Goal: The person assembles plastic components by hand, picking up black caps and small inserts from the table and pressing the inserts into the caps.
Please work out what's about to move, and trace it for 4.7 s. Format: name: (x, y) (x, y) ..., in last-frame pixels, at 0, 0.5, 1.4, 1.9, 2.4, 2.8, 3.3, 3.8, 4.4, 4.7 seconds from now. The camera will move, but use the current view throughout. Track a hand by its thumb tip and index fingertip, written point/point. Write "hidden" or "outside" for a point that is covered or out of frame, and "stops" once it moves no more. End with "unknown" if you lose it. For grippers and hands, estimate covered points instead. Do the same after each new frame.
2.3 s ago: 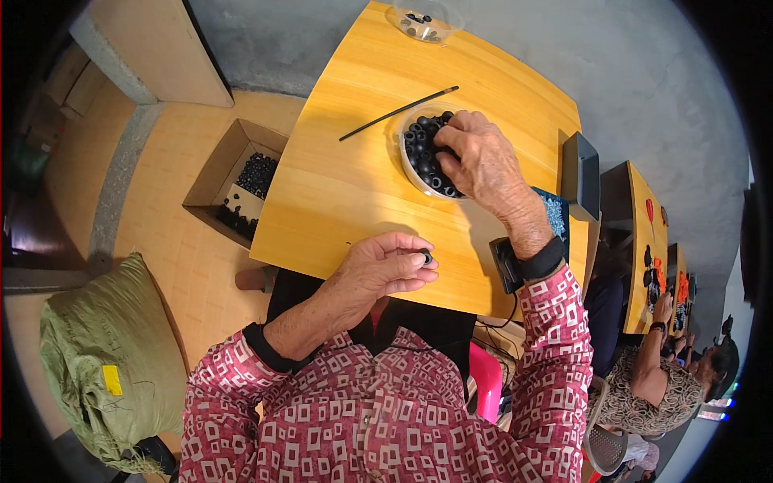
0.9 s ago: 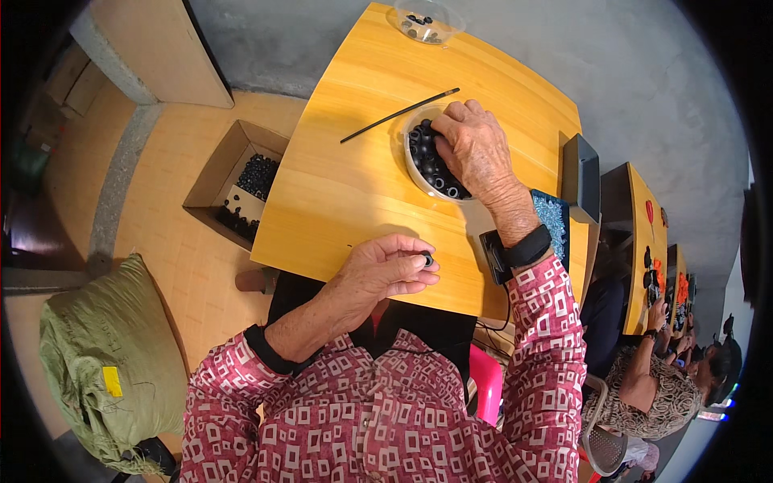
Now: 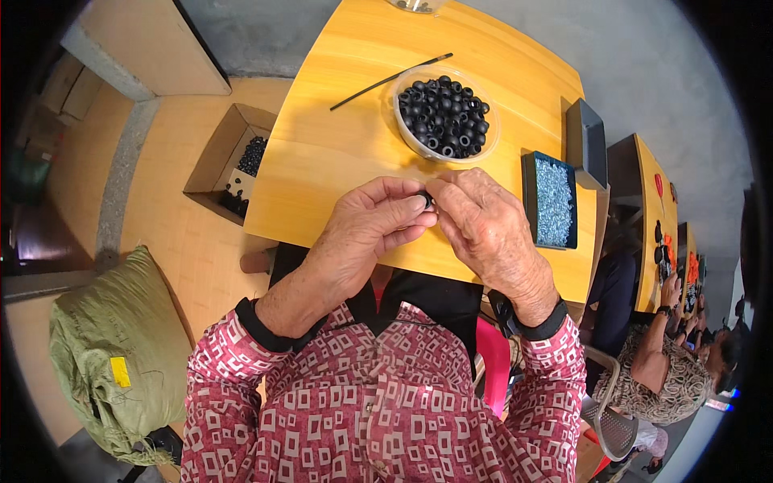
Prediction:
round black plastic cap: (426, 200) (466, 207) (477, 227) (483, 238) (492, 255) (494, 255) (491, 253) (491, 253) (487, 249) (486, 258)
small black tapered insert: hidden (477, 194) (455, 192) stops
tiny translucent bluish insert: hidden hidden hidden (551, 213) (502, 252) (502, 256) (499, 253) (498, 254) (504, 252) (491, 260)
left hand: (412, 199)/(421, 189) (461, 206)/(463, 199) unknown
right hand: (442, 209)/(447, 195) (502, 198)/(505, 190) (562, 209)/(561, 200) (554, 217)/(553, 211) (505, 259)/(510, 253) (504, 264)/(509, 257) (504, 259)/(510, 254) (500, 261)/(506, 255) (505, 260)/(509, 254) (494, 267)/(499, 262)

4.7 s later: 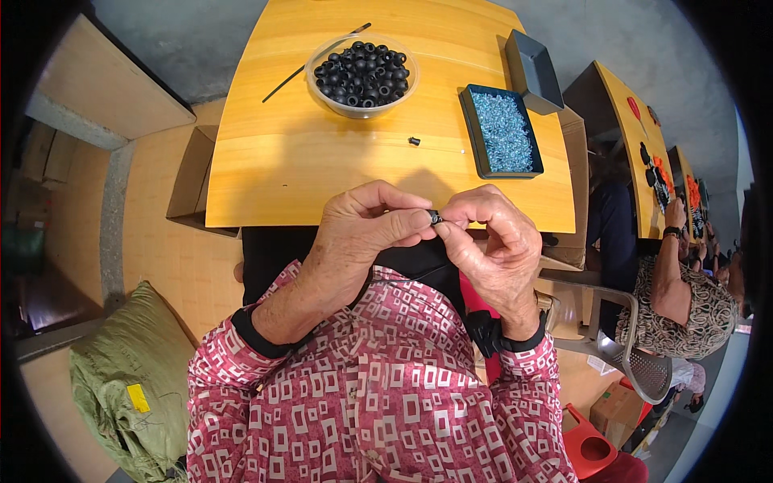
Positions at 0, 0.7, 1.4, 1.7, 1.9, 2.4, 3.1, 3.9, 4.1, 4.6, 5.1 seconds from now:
round black plastic cap: (432, 217) (431, 213) (428, 211) (415, 207) (398, 205) (359, 209) (347, 187) (261, 163) (293, 178) (364, 207) (380, 214)
small black tapered insert: (414, 141) (414, 141) (414, 141) (414, 141) (414, 141) hidden hidden hidden hidden (418, 198) (431, 205)
tiny translucent bluish insert: (440, 219) (454, 213) (434, 214) (412, 212) (398, 211) (363, 209) hidden hidden (295, 176) (367, 206) (384, 213)
left hand: (414, 214)/(420, 204) (415, 214)/(423, 201) (410, 209)/(421, 197) (397, 204)/(410, 193) (386, 205)/(397, 195) (346, 214)/(354, 201) (338, 194)/(349, 182) (245, 168)/(259, 151) (276, 185)/(290, 166) (345, 209)/(361, 195) (361, 212)/(376, 199)
right hand: (447, 228)/(453, 221) (457, 226)/(467, 217) (441, 233)/(447, 217) (427, 229)/(432, 211) (410, 224)/(412, 207) (395, 146)/(393, 135) (372, 197)/(372, 193) (309, 194)/(306, 179) (320, 194)/(323, 184) (385, 213)/(380, 198) (402, 225)/(402, 204)

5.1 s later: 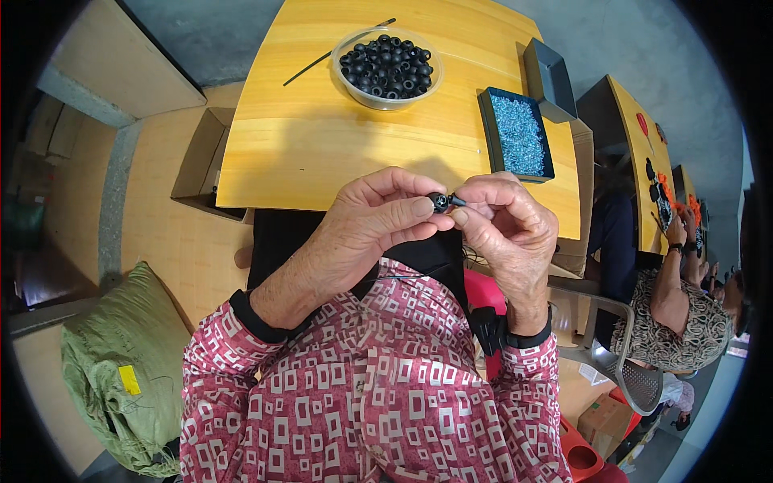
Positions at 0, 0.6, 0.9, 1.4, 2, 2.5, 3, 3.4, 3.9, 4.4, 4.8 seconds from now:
round black plastic cap: (438, 203) (431, 204) (425, 205) (422, 204) (425, 205) (419, 210) (416, 210) (416, 206) (414, 209) stops
small black tapered insert: (458, 200) (449, 201) (436, 204) (432, 204) (448, 201) (426, 206) (425, 206) (434, 198) (416, 203) hidden hidden
tiny translucent bluish insert: (442, 203) (435, 204) (434, 204) (431, 205) (428, 205) (425, 205) (421, 205) (419, 205) hidden hidden hidden
left hand: (420, 199)/(434, 187) (414, 206)/(423, 191) (412, 208)/(420, 193) (410, 210)/(416, 194) (411, 210)/(418, 198) (406, 215)/(413, 201) (404, 213)/(410, 201) (402, 208)/(411, 198) (401, 209)/(409, 200) (401, 208)/(408, 200) (407, 213)/(414, 203)
right hand: (459, 217)/(463, 195) (454, 213)/(455, 193) (444, 217)/(445, 196) (445, 217)/(439, 199) (451, 214)/(454, 199) (437, 219)/(433, 201) (437, 213)/(436, 201) (443, 207)/(443, 193) (431, 210)/(428, 197) (429, 216)/(423, 199) (428, 218)/(425, 206)

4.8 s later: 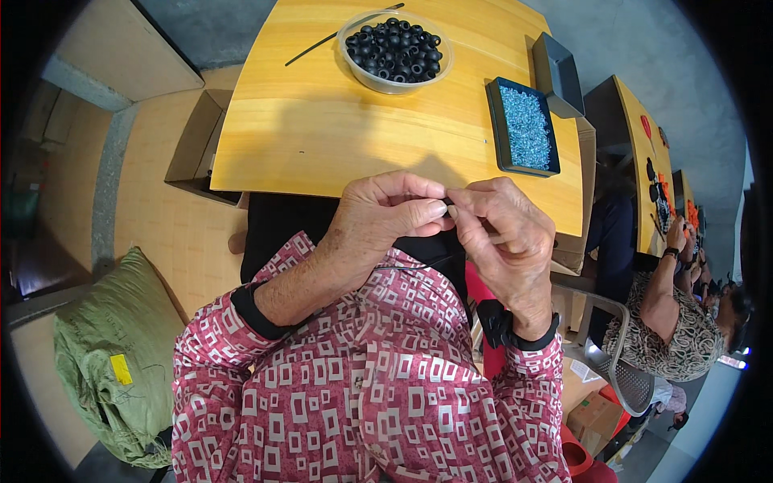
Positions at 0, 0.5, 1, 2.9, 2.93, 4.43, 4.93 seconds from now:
round black plastic cap: (447, 205) (444, 207) (458, 215) (449, 214) (449, 214) (448, 230) (448, 226)
left hand: (435, 205)/(443, 194) (432, 201)/(439, 196) (445, 215)/(452, 204) (439, 205)/(443, 199) (439, 206)/(444, 200) (442, 226)/(448, 219) (440, 220)/(446, 217)
right hand: (461, 212)/(460, 199) (446, 226)/(450, 196) (472, 217)/(468, 209) (451, 221)/(457, 195) (453, 222)/(457, 196) (446, 240)/(456, 218) (444, 241)/(452, 208)

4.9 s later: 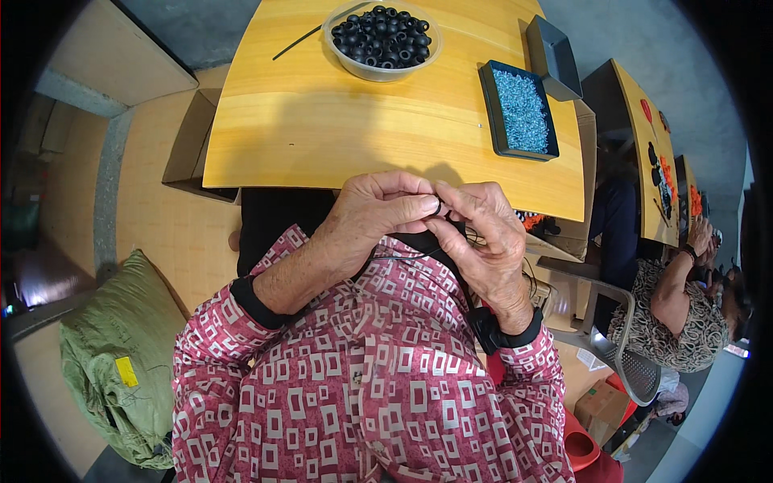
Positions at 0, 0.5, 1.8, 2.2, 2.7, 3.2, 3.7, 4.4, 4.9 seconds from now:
round black plastic cap: (438, 208) (437, 203) (460, 210) (440, 214) (440, 219) (428, 223) (432, 220) (406, 196) hidden
left hand: (430, 200)/(437, 197) (428, 201)/(437, 193) (446, 215)/(450, 206) (431, 205)/(434, 206) (427, 210)/(436, 206) (423, 211)/(431, 214) (428, 205)/(436, 211) (410, 121)/(472, 168) (418, 134)/(459, 168)
right hand: (435, 225)/(443, 187) (437, 219)/(447, 184) (468, 225)/(472, 204) (437, 226)/(448, 197) (434, 227)/(451, 203) (425, 231)/(439, 205) (426, 226)/(447, 198) (403, 205)/(417, 175) (404, 213)/(412, 189)

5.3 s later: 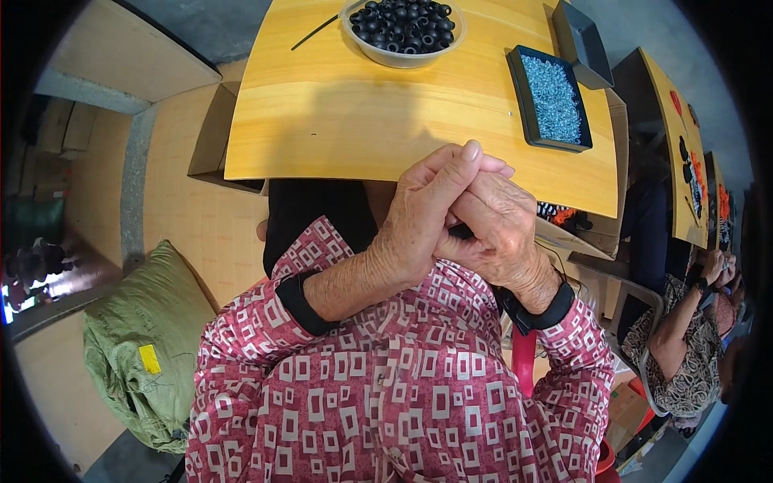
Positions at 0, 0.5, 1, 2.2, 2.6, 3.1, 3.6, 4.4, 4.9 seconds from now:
round black plastic cap: hidden hidden (457, 194) (450, 218) (458, 208) (458, 210) (479, 211) (454, 195) (434, 154)
small black tapered insert: hidden hidden hidden (465, 219) (470, 223) (476, 228) (499, 218) (501, 187) (526, 95)
left hand: (467, 146)/(503, 174) (442, 136)/(494, 167) (428, 117)/(474, 139) (444, 220)/(446, 198) (448, 214)/(458, 201) (439, 200)/(459, 200) (460, 204)/(479, 201) (436, 197)/(449, 181) (411, 156)/(433, 140)
right hand: (442, 223)/(452, 207) (434, 225)/(443, 202) (454, 200)/(476, 178) (472, 236)/(473, 215) (477, 223)/(486, 223) (481, 244)/(488, 227) (505, 231)/(506, 206) (500, 208)/(513, 175) (558, 105)/(535, 71)

